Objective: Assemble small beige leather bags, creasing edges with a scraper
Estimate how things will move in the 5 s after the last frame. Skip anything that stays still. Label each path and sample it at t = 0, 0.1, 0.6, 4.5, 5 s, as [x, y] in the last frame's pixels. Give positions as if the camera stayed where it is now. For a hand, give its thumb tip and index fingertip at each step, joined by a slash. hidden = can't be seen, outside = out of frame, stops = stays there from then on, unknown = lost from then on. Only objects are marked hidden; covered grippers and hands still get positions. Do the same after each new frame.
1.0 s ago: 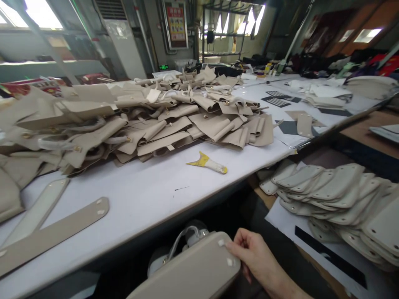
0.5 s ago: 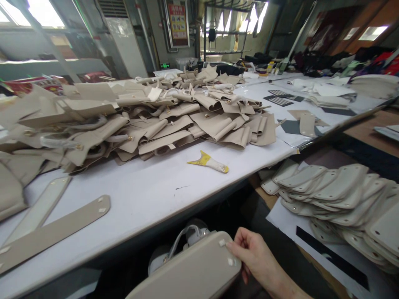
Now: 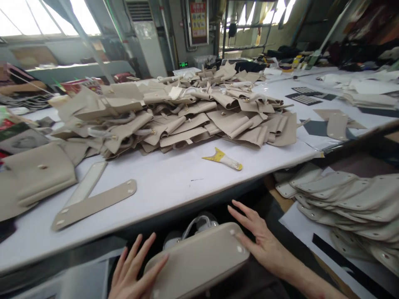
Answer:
beige leather bag with studded base: [196, 262] [195, 268] [195, 269] [188, 254] hidden
left hand: [147, 274]/[169, 259] [145, 281]/[175, 265] [183, 291]/[185, 260] [119, 298]/[138, 268] unknown
right hand: [240, 233]/[228, 215] [245, 242]/[217, 245] [205, 291]/[189, 250] unknown

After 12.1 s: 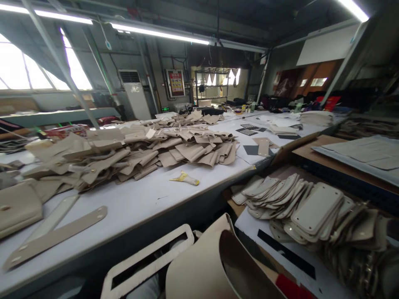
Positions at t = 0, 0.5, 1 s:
beige leather bag body with handle: hidden [211, 256] [223, 245]

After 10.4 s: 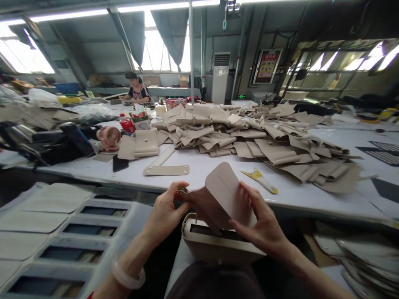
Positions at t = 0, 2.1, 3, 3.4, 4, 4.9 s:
beige leather bag body with handle: [219, 248] [211, 236] [221, 231] [224, 231] stops
white rounded base insert panel: [221, 198] [221, 230] [227, 231] [228, 232] [229, 234] [227, 223]
left hand: [190, 203]/[189, 187] [180, 223]/[193, 218] [183, 220]/[193, 217] [186, 222]/[194, 218] [189, 221]/[195, 221] [191, 219]/[191, 211]
right hand: [235, 218]/[242, 184] [213, 235]/[212, 235] [201, 237]/[191, 229] [202, 236]/[191, 229] [200, 237]/[192, 229] [212, 212]/[207, 207]

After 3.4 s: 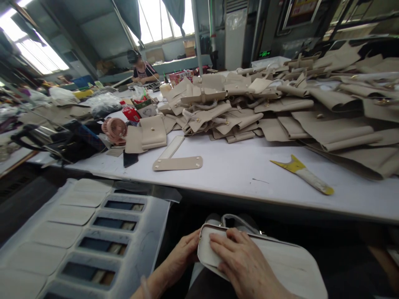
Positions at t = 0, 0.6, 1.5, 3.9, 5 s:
beige leather bag body with handle: [256, 267] [259, 266] [257, 267] [251, 262] [238, 252]
white rounded base insert panel: [261, 262] [262, 262] [262, 260] [248, 256] [234, 248]
left hand: [202, 236]/[211, 227] [204, 237]/[213, 232] [206, 235]/[207, 219] outside outside/[321, 285]
right hand: [223, 262]/[207, 250] [220, 262]/[208, 249] [236, 239]/[227, 227] [315, 259]/[284, 253] [311, 261]/[292, 259]

